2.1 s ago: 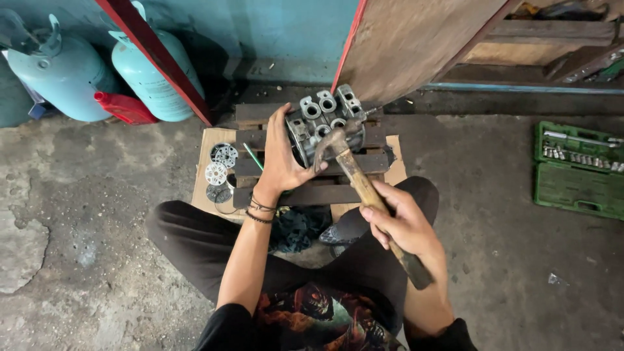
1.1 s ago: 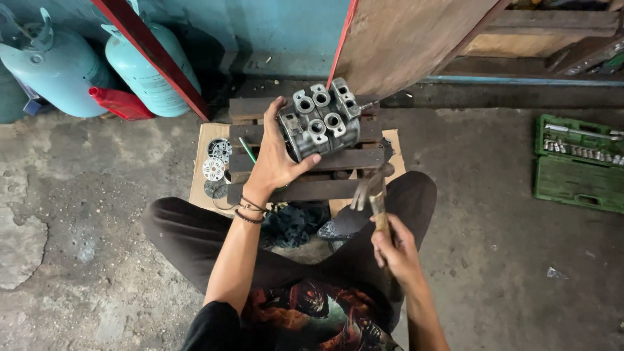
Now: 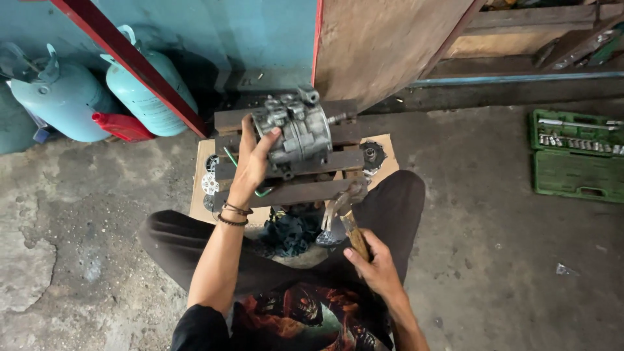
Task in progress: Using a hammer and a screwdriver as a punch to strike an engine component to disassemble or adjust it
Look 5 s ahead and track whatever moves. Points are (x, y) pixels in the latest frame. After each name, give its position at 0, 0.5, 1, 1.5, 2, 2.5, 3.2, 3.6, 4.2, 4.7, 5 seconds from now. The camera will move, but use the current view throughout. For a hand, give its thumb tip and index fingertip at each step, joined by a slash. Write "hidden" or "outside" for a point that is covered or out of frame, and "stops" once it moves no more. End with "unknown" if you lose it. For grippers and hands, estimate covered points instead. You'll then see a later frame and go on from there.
claw hammer with wooden handle: (354, 234) (350, 239) (349, 241) (344, 238) (323, 211) (331, 205) (342, 201) (341, 198) (330, 195) stops
left hand: (274, 132)/(257, 114) (254, 124)/(271, 125) (272, 126)/(283, 128) (271, 129)/(270, 124) (273, 110)/(263, 103) (246, 121)/(262, 107) (226, 121)/(265, 101) (234, 125)/(266, 103) (260, 140)/(258, 102) (292, 150)/(263, 109) (289, 153)/(262, 113)
right hand: (346, 253)/(348, 236) (345, 259)/(345, 243) (343, 261)/(343, 241) (340, 255)/(338, 236) (316, 228)/(315, 214) (327, 218)/(324, 209) (337, 214)/(333, 197) (336, 210)/(331, 192) (325, 208)/(323, 191) (324, 207)/(321, 198) (321, 205)/(318, 192)

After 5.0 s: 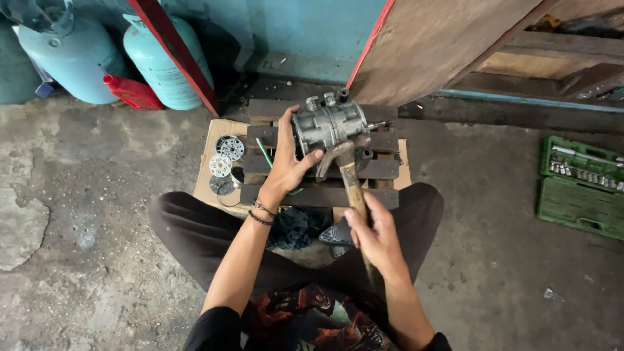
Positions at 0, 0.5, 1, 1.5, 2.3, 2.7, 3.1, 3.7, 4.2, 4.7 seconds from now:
claw hammer with wooden handle: (356, 197) (344, 207) (358, 201) (356, 202) (343, 208) (348, 205) (361, 203) (349, 207) (334, 229) (347, 216)
right hand: (349, 210)/(346, 195) (337, 223)/(336, 210) (353, 212)/(349, 196) (349, 216)/(347, 201) (342, 226)/(340, 206) (346, 223)/(343, 206) (356, 216)/(352, 201) (346, 226)/(344, 204) (329, 251)/(326, 227) (341, 236)/(344, 210)

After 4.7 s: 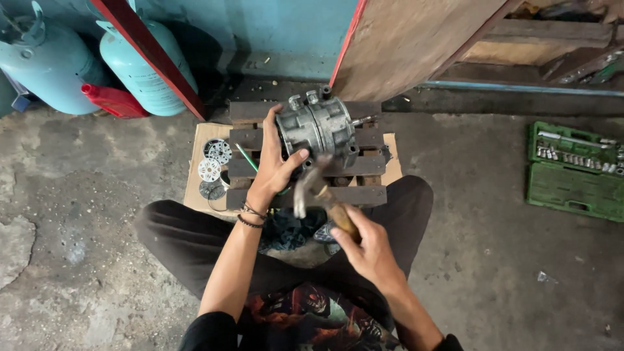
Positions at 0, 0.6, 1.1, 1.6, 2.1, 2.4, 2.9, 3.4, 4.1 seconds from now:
claw hammer with wooden handle: (336, 212) (353, 190) (339, 205) (338, 205) (345, 198) (348, 187) (345, 193) (351, 187) (343, 193)
right hand: (332, 232)/(334, 205) (345, 211)/(350, 200) (329, 224)/(334, 217) (333, 226)/(336, 210) (342, 223)/(347, 201) (344, 210)/(347, 191) (339, 214)/(342, 197) (348, 207)/(348, 188) (338, 213)/(339, 194)

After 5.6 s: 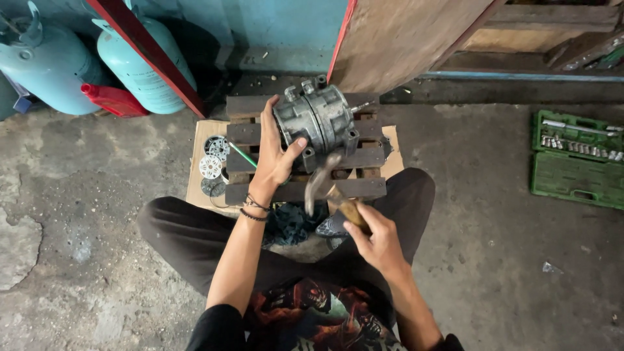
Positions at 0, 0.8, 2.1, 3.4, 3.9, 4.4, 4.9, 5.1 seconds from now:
claw hammer with wooden handle: (346, 208) (352, 202) (368, 223) (356, 232) (359, 233) (355, 236) (350, 223) (350, 215)
grey metal compressor housing with shaft: (313, 119) (315, 119) (314, 125) (298, 113) (315, 131) (314, 125) (313, 120) (319, 124)
left hand: (308, 139)/(277, 94) (309, 141)/(277, 94) (304, 142)/(281, 96) (258, 100)/(276, 105) (281, 105)/(305, 113) (295, 88)/(291, 107) (283, 87)/(279, 95) (269, 103)/(289, 82)
right hand: (345, 226)/(352, 203) (350, 220)/(358, 199) (361, 238)/(369, 221) (353, 248)/(357, 228) (355, 249)/(358, 228) (350, 250)/(353, 233) (345, 241)/(349, 224) (344, 232)/(350, 213)

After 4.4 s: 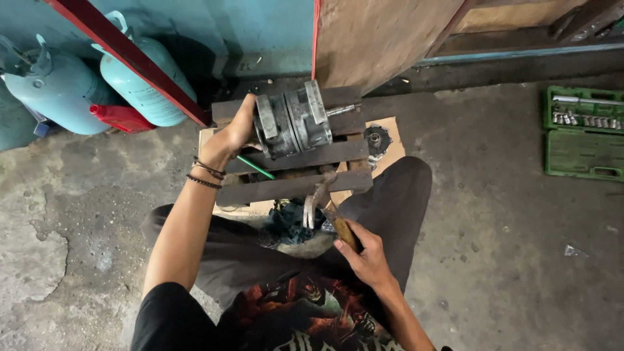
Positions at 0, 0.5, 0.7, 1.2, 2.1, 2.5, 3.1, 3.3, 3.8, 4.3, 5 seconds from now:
claw hammer with wooden handle: (340, 227) (334, 214) (332, 206) (317, 202) (334, 200) (347, 200) (343, 203) (336, 196) (330, 189) (327, 186) (319, 185)
grey metal compressor housing with shaft: (292, 121) (293, 117) (289, 117) (287, 119) (287, 118) (286, 116) (288, 112) (286, 107) (282, 102) (281, 96) (280, 98)
left hand: (265, 85)/(270, 106) (257, 86)/(259, 95) (234, 102)/(257, 80) (287, 162)/(246, 86) (282, 156)/(249, 87) (253, 129)/(249, 82) (276, 136)/(260, 90) (268, 116)/(255, 86) (270, 106)/(255, 82) (254, 91)/(247, 79) (249, 90)/(253, 85)
right hand: (335, 242)/(338, 225) (330, 233)/(334, 216) (327, 224)/(333, 205) (313, 221)/(322, 198) (327, 221)/(334, 199) (341, 221)/(346, 201) (338, 222)/(342, 202) (333, 219)/(337, 198) (331, 212)/(336, 191) (328, 211)/(333, 190) (323, 206)/(327, 183)

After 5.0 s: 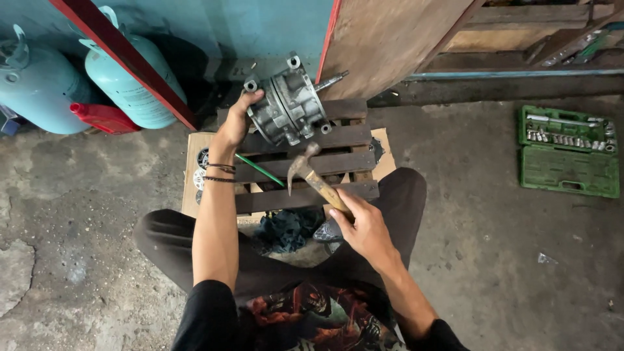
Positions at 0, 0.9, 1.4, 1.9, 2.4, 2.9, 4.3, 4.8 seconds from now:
claw hammer with wooden handle: (327, 192) (337, 181) (330, 188) (333, 181) (331, 180) (331, 179) (337, 176) (289, 117)
grey metal compressor housing with shaft: (286, 104) (290, 102) (288, 103) (292, 102) (291, 100) (294, 100) (295, 99) (296, 93)
left hand: (256, 95)/(258, 90) (262, 87)/(269, 96) (260, 86)/(268, 99) (260, 87)/(268, 94) (262, 89)/(268, 91) (264, 91)/(269, 93) (265, 90)/(268, 91) (262, 84)/(265, 88)
right hand: (331, 213)/(335, 190) (336, 204)/(339, 184) (333, 206)/(334, 183) (338, 202)/(336, 183) (334, 204)/(338, 183) (337, 202)/(342, 179) (339, 200)/(343, 179) (293, 146)/(297, 124)

